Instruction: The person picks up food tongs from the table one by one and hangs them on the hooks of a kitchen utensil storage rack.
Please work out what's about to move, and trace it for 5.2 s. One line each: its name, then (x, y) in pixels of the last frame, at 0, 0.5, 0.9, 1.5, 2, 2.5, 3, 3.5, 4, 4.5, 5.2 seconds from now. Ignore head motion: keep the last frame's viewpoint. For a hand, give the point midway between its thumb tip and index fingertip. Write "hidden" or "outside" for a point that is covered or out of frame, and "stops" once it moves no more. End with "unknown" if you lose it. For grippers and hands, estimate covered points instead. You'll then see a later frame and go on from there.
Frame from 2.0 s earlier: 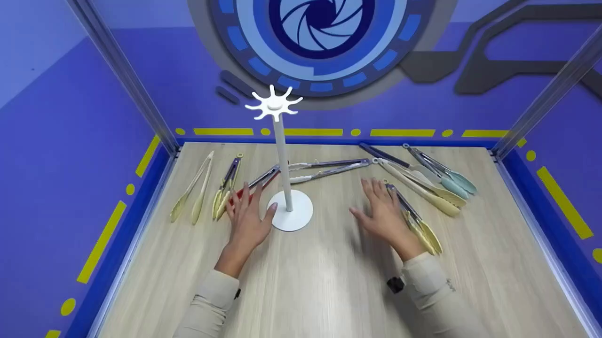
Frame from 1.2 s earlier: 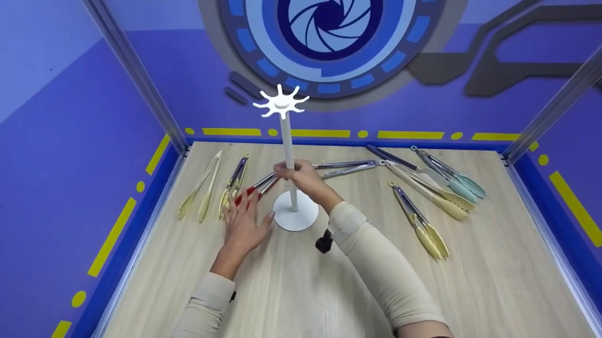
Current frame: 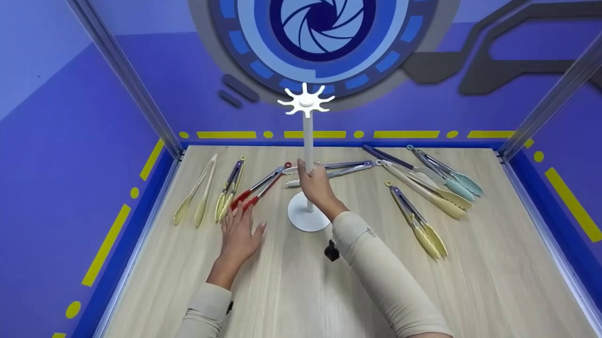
white utensil rack with hooks: (309, 160) (353, 159) (376, 158) stops
right hand: (305, 173) (347, 173) (366, 171) (361, 173) (423, 111) (397, 100) (392, 100) (394, 101) (393, 102) (391, 104) (393, 108)

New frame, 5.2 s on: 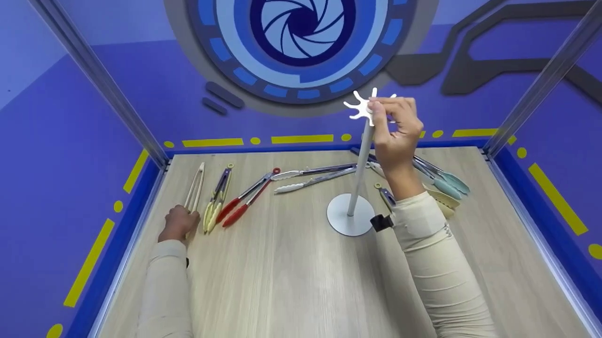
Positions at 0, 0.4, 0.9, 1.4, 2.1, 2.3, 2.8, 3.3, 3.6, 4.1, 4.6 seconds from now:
cream plastic tongs: (192, 197) (193, 197) (194, 198) (192, 196) (203, 183) (207, 179) (223, 175) (242, 167) (254, 161) (271, 158) (289, 152)
left hand: (198, 220) (199, 218) (199, 219) (198, 219) (205, 208) (212, 206) (229, 203) (244, 198) (256, 193) (272, 190) (288, 184)

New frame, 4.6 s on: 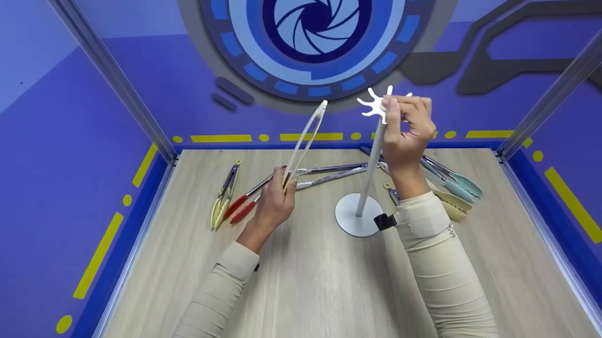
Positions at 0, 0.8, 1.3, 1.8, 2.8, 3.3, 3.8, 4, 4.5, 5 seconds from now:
cream plastic tongs: (300, 151) (323, 144) (326, 140) (330, 140) (344, 149) (346, 150) (349, 150) (350, 151) (347, 147) (343, 148)
left hand: (297, 183) (314, 175) (317, 173) (320, 173) (344, 182) (348, 179) (353, 178) (355, 178) (349, 178) (343, 180)

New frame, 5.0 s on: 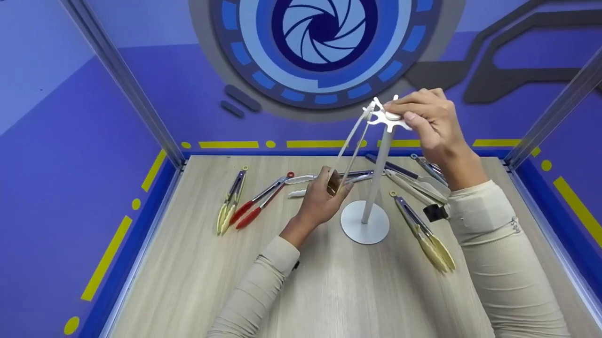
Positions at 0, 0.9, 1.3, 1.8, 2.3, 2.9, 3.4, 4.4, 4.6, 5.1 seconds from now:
cream plastic tongs: (349, 155) (353, 156) (368, 148) stops
left hand: (349, 187) (344, 184) (325, 187) (307, 191) (299, 198) (275, 203) (248, 199) (232, 198) (234, 198) (238, 199)
right hand: (401, 115) (389, 116) (394, 115) (393, 118) (390, 114) (390, 112) (392, 111) stops

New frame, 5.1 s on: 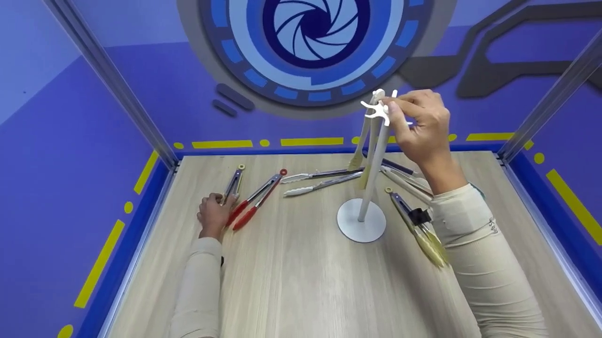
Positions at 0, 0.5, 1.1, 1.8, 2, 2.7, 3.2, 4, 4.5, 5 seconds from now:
small steel tongs with yellow tips: (229, 195) (229, 195) (230, 194) (229, 195) (228, 195) (227, 183) (227, 177) (260, 169) (283, 171) (295, 169)
left hand: (233, 199) (234, 199) (236, 203) (234, 202) (233, 203) (230, 198) (230, 190) (261, 185) (281, 190) (292, 190)

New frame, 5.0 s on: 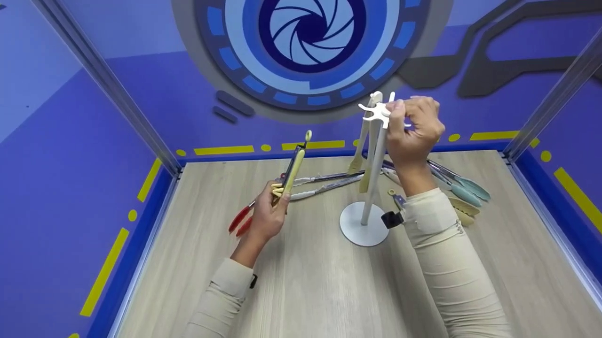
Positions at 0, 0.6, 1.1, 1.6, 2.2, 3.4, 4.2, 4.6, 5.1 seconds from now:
small steel tongs with yellow tips: (290, 177) (308, 170) (321, 159) (326, 153) (330, 153) (338, 159) (350, 163) stops
left hand: (293, 196) (311, 187) (322, 176) (327, 171) (331, 171) (340, 177) (353, 181) stops

